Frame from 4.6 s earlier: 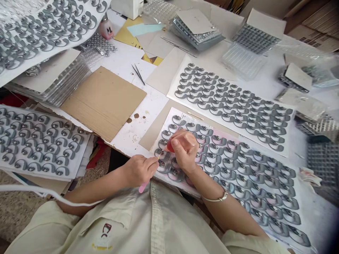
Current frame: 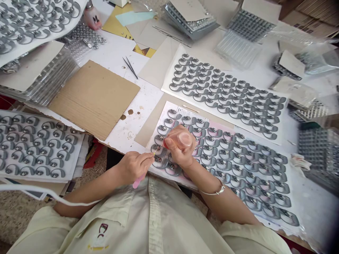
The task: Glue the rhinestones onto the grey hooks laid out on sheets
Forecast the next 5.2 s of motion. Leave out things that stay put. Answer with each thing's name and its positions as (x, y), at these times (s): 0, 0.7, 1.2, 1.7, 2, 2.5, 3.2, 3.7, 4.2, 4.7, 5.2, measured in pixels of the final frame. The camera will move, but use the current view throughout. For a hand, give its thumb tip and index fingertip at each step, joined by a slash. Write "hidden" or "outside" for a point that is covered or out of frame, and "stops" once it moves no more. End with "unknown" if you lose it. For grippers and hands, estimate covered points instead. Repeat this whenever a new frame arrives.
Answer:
red glue squeeze bottle: (177, 140) (177, 143) (177, 144) (176, 144) (176, 144) (176, 145) (207, 127) (212, 124) (260, 126) (202, 158) (181, 159)
pink tweezers: (140, 178) (136, 160) (135, 156) (132, 152) (133, 152) (133, 152) (131, 165) (139, 183) (138, 188) (140, 192) (142, 192)
left hand: (149, 162)/(154, 160) (149, 155)/(151, 156) (149, 155)/(150, 154) (148, 151)/(147, 150) (147, 151)/(147, 149) (147, 150)/(147, 149) (147, 160)/(148, 159) (150, 173)/(154, 175) (148, 174)/(155, 176) (149, 175)/(156, 175) (151, 177)/(156, 175)
right hand: (165, 138)/(167, 143) (166, 140)/(168, 145) (165, 142)/(166, 146) (165, 143)/(165, 146) (164, 142)/(164, 145) (164, 143)/(164, 145) (225, 116)/(203, 126) (222, 110)/(207, 122) (302, 110)/(245, 120) (203, 155)/(194, 154) (175, 154)/(172, 159)

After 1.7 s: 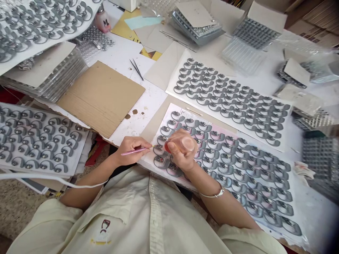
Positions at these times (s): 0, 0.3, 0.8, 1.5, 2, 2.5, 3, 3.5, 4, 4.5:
red glue squeeze bottle: (180, 145) (179, 144) (179, 145) (211, 129) (216, 126) (263, 130) (204, 159) (184, 159) stops
pink tweezers: (136, 151) (136, 151) (136, 151) (135, 162) (141, 181) (140, 186) (142, 190) stops
left hand: (151, 150)/(150, 149) (150, 150)/(150, 149) (150, 150)/(150, 148) (150, 159)/(151, 158) (152, 172)/(156, 174) (150, 173)/(157, 175) (151, 174)/(158, 175) stops
right hand: (169, 142)/(168, 146) (168, 142)/(168, 145) (168, 143)/(168, 145) (229, 119)/(207, 128) (227, 113)/(211, 124) (305, 116)/(249, 124) (206, 155)/(197, 155) (178, 154)/(175, 159) (173, 152)/(172, 158) (173, 153)/(171, 160)

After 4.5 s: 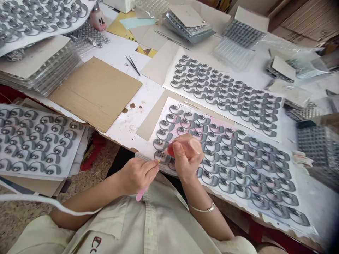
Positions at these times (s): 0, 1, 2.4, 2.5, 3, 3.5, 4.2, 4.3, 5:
red glue squeeze bottle: (184, 147) (189, 154) (188, 155) (188, 155) (189, 157) (191, 160) (189, 160) stops
pink tweezers: (145, 186) (145, 187) (143, 187) (143, 187) (142, 183) (140, 173) (138, 162) (138, 161) (134, 155)
left hand: (154, 169)/(158, 168) (155, 169)/(158, 168) (156, 170)/(158, 168) (154, 169)/(158, 168) (153, 166)/(158, 168) (155, 163)/(156, 164) (154, 161)/(154, 161) (154, 160)/(154, 159) (153, 155)/(152, 153)
right hand: (175, 142)/(172, 150) (179, 148)/(175, 152) (177, 148)/(176, 153) (177, 148)/(177, 154) (176, 150)/(178, 156) (176, 153)/(177, 157) (175, 152)/(175, 158) (175, 153)/(175, 158) (175, 154)/(172, 157)

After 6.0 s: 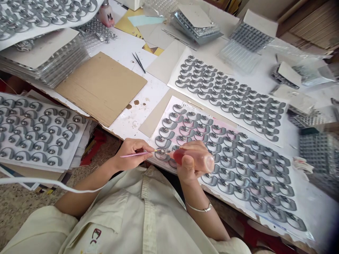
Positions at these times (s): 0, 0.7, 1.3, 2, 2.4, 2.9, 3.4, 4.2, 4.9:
red glue squeeze bottle: (193, 160) (220, 150) (235, 142) (194, 171) (192, 170) (191, 171) (229, 176) (195, 175) (195, 177)
pink tweezers: (136, 154) (146, 154) (159, 169) (159, 169) (159, 169) (159, 169) (159, 169) (152, 152) (151, 156)
left hand: (152, 154)/(153, 153) (152, 152)/(154, 157) (154, 161)/(158, 155) (155, 161)/(158, 155) (154, 161)/(158, 155) (153, 161)/(157, 155) (153, 161)/(157, 156) (157, 156)/(156, 154) (166, 162)/(157, 159)
right hand: (182, 155)/(181, 152) (224, 149)/(217, 139) (252, 138)/(226, 138) (184, 168)/(185, 158) (181, 167)/(183, 157) (178, 169)/(180, 159) (243, 181)/(215, 161) (207, 175)/(188, 166) (207, 177)/(187, 169)

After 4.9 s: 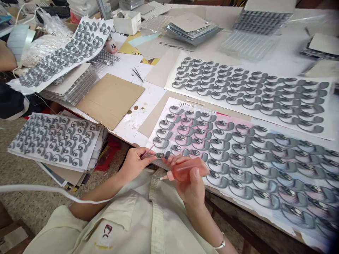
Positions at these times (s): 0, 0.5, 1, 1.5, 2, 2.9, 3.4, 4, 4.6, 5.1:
red glue squeeze bottle: (186, 170) (201, 171) (209, 168) (211, 167) (212, 169) (248, 172) (288, 180) (296, 192) (315, 182) (225, 141)
pink tweezers: (147, 153) (140, 144) (114, 137) (117, 137) (119, 134) (152, 155) (169, 168) (169, 168) (149, 139) (148, 158)
grey hook: (162, 155) (155, 146) (129, 127) (130, 126) (137, 129) (159, 153) (158, 151) (159, 146) stops
left hand: (160, 157)/(155, 156) (150, 149)/(145, 153) (130, 133)/(128, 138) (132, 133)/(129, 137) (137, 134)/(134, 139) (154, 156)/(151, 152) (160, 158)/(159, 161) (157, 157)/(160, 160) (157, 140)/(158, 138) (168, 157)/(174, 146)
right hand: (196, 168)/(180, 163) (215, 166)/(188, 164) (224, 163)/(199, 159) (224, 163)/(198, 159) (226, 165)/(199, 161) (278, 173)/(233, 161) outside/(273, 168) outside/(282, 179) outside/(296, 163) (214, 135)/(210, 139)

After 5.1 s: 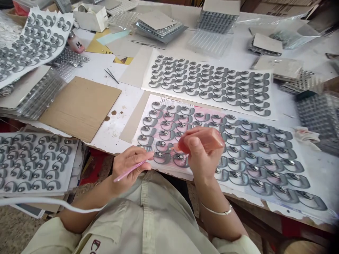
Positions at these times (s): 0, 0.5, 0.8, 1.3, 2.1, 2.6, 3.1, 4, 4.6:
red glue squeeze bottle: (200, 141) (190, 145) (183, 143) (177, 143) (176, 144) (177, 144) (178, 145) (180, 147) (182, 149)
pink tweezers: (130, 170) (144, 181) (146, 187) (150, 199) (149, 200) (148, 201) stops
left hand: (150, 166)/(155, 154) (155, 167)/(157, 163) (154, 169)/(157, 165) stops
right hand: (190, 137)/(187, 139) (184, 140)/(181, 143) (173, 141)/(173, 144) (164, 141)/(167, 148) (164, 140)/(166, 148) (164, 141)/(166, 148) (165, 141)/(168, 146) (167, 143)/(169, 146) (168, 144)/(170, 150)

